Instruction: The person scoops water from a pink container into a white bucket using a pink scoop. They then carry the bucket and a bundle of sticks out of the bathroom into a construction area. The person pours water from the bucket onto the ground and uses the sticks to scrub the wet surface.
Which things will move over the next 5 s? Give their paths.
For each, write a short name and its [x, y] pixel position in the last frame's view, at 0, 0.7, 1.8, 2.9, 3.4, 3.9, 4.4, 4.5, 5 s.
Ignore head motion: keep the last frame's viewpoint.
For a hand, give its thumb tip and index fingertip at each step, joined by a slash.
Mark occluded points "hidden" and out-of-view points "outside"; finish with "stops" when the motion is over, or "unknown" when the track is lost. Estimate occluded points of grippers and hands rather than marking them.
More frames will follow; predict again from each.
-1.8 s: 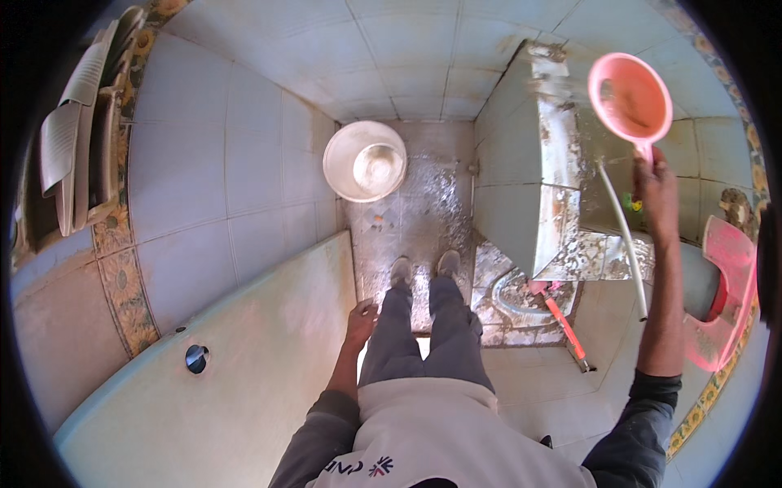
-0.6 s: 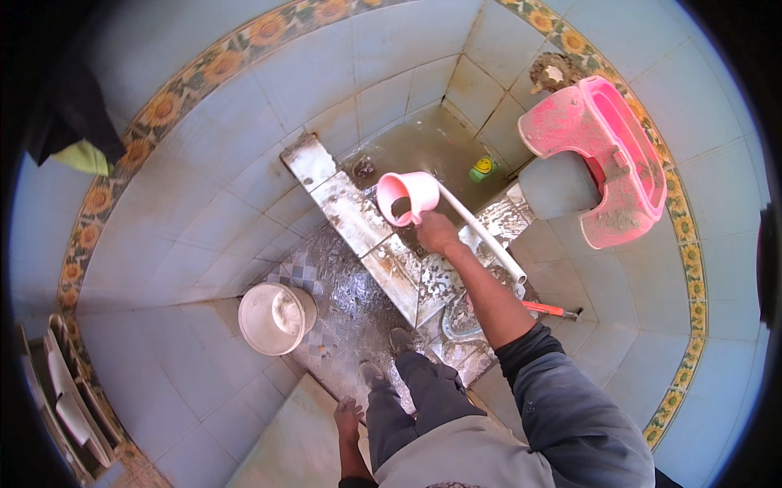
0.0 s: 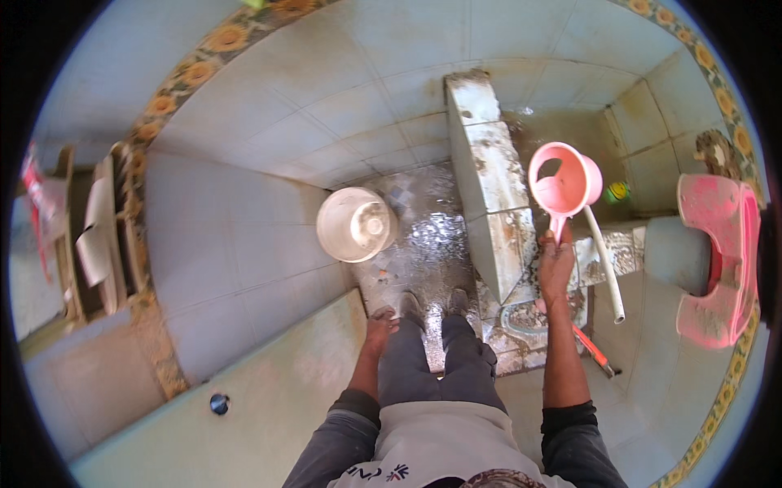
pink water scoop: [565, 181] [624, 201] [646, 207] [642, 196] [633, 236] [625, 298] [641, 303] [647, 306] [605, 280]
white plastic bucket: [357, 224] [357, 224] [351, 237] [434, 193] [548, 126] [593, 154] [572, 166] [570, 164] [564, 166]
left hand: [390, 311]/[391, 309] [366, 281]/[361, 272] [330, 286]/[318, 276] [346, 266]/[335, 232] [493, 68]/[472, 20] [598, 90]/[591, 74] [575, 103]/[572, 93] [571, 104]/[569, 95] [556, 112]/[555, 102]
right hand: [553, 234]/[557, 220] [619, 251]/[630, 236] [647, 256]/[653, 245] [643, 248]/[646, 242] [588, 279]/[592, 273] [577, 323]/[578, 325] [589, 329]/[593, 328] [596, 331]/[601, 328] [552, 307]/[558, 306]

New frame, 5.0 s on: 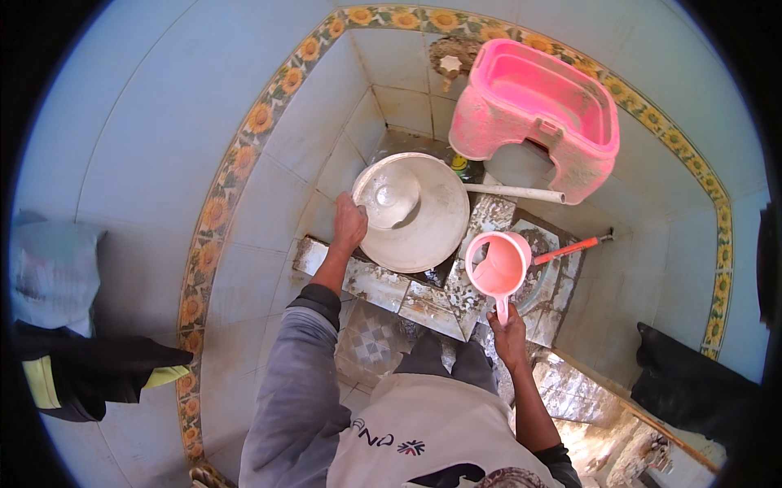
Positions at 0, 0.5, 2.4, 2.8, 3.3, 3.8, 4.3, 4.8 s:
pink water scoop: [499, 264] [536, 239] [527, 233] stops
white plastic bucket: [409, 212] [413, 204] [368, 206] [365, 204] [379, 206] [392, 210] [409, 210] [404, 185]
white PVC pipe: [510, 190] [510, 190] [478, 205] [561, 215] [592, 255] [593, 246] [578, 234] [509, 230]
left hand: [360, 206]/[352, 199] [361, 193]/[353, 185] [320, 229]/[315, 220] [317, 232]/[316, 224] [329, 225]/[326, 219] [338, 227]/[333, 224] [359, 228]/[352, 220] [358, 225]/[353, 208]
right hand: [491, 315]/[497, 306] [514, 289]/[518, 281] [512, 193]/[507, 203] [673, 232]/[637, 247] [691, 318]/[657, 316] [700, 332]/[669, 321] [670, 292]/[642, 282] [546, 248]/[536, 247]

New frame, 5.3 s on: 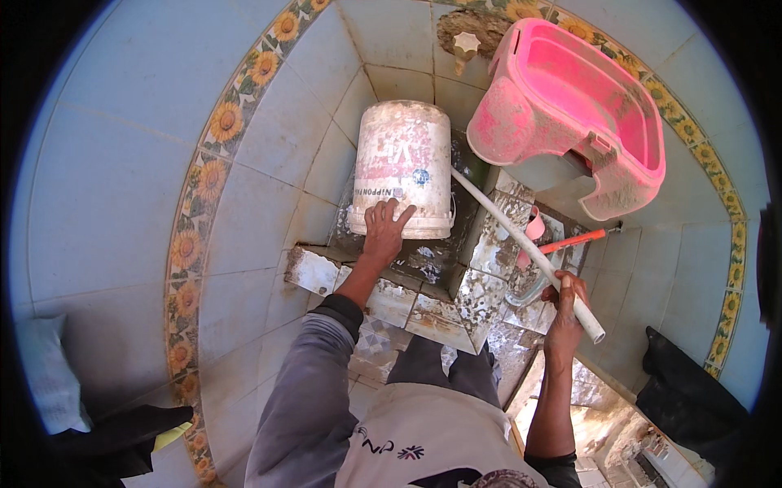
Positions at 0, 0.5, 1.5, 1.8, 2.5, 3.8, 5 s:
white plastic bucket: [403, 168] [405, 177] [417, 197] [410, 194] [415, 186] [389, 203] [605, 480]
left hand: [396, 227]/[413, 208] [385, 236]/[402, 212] [379, 198]/[379, 173] [374, 175]/[363, 170] [370, 162]/[363, 163] [295, 197]/[309, 193] [592, 468]/[590, 444]
right hand: [569, 280]/[558, 278] [567, 280]/[556, 275] [532, 273]/[536, 266] [476, 276]/[482, 270] [450, 218]/[451, 218] [485, 236]/[486, 234] outside

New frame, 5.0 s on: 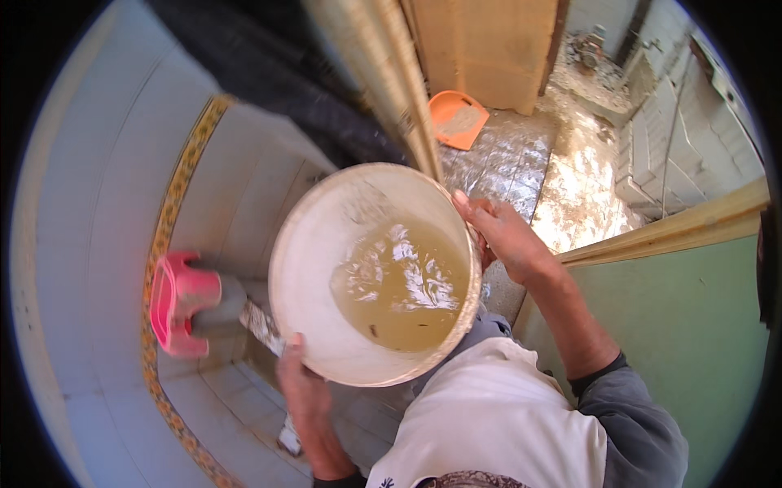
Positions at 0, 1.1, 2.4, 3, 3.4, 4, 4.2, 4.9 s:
white plastic bucket: [375, 274] [577, 178] [621, 140] [673, 256] [660, 323] [624, 368] [618, 390] [602, 435]
left hand: [294, 338]/[307, 323] [535, 145]/[538, 144] [598, 107]/[594, 111] [600, 125]/[604, 129] [660, 180]/[656, 182] [687, 277]/[682, 277] [687, 312]/[683, 310] [664, 465]/[662, 463]
right hand: [458, 202]/[463, 241] [608, 229]/[609, 226] [632, 164]/[634, 176] [665, 258]/[658, 271] [656, 323]/[645, 324] [624, 364]/[612, 361] [620, 383]/[611, 380] [615, 418]/[613, 417]

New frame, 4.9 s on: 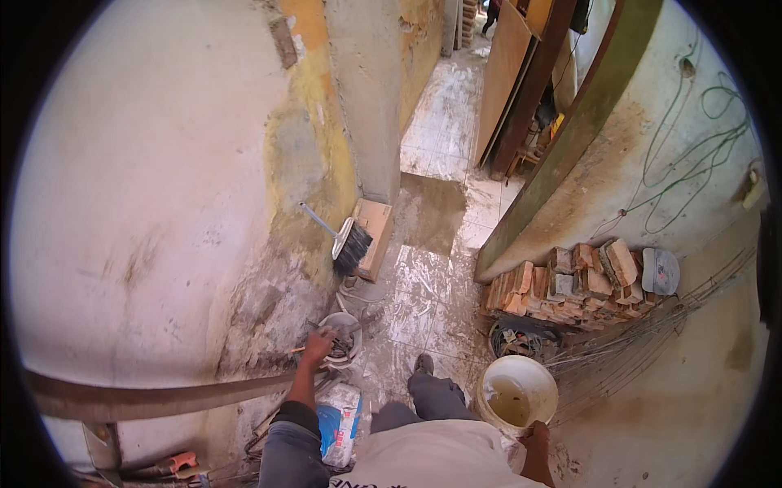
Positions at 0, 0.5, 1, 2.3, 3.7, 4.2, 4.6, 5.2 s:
white plastic bucket: [517, 395] [503, 355] [496, 339] [471, 245] [517, 174] [537, 156] [544, 158] [532, 159]
left hand: [333, 334]/[334, 334] [349, 267]/[348, 273] [450, 145]/[448, 147] [445, 90]/[443, 91] [461, 96]/[458, 99] [467, 97]/[463, 99] [451, 99]/[447, 100] [447, 90]/[445, 93]
right hand: [528, 427]/[529, 426] [513, 390]/[512, 393] [483, 371]/[483, 375] [443, 253]/[440, 257] [508, 178]/[508, 180] [522, 158]/[526, 160] [528, 158]/[531, 161] [528, 163]/[529, 166]

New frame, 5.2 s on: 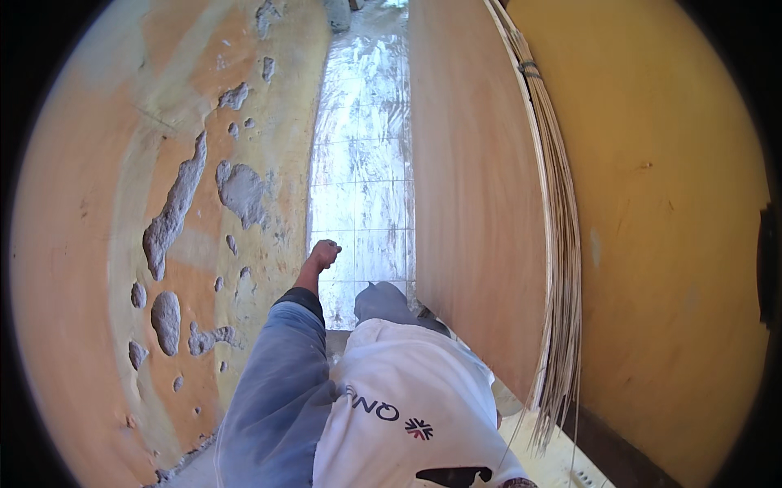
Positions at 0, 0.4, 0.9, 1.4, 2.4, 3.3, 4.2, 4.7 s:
white plastic bucket: [495, 390] [483, 390] [441, 378] [410, 353] [400, 266] [403, 115] [399, 35] [391, 4]
bundle of thin sticks: [560, 207] [560, 207] [560, 207] [560, 207] [416, 84] [351, 9] outside outside
left hand: [341, 247]/[340, 249] [315, 216]/[313, 214] [284, 194]/[285, 186] [447, 55]/[465, 41] [338, 79]/[334, 81] [329, 16]/[322, 22] outside outside
right hand: [486, 407]/[486, 409] [470, 420]/[467, 420] [431, 413]/[429, 412] [390, 383]/[391, 378] [375, 249]/[388, 259] [383, 107]/[394, 112] [368, 37]/[376, 41] [376, 3]/[379, 6]

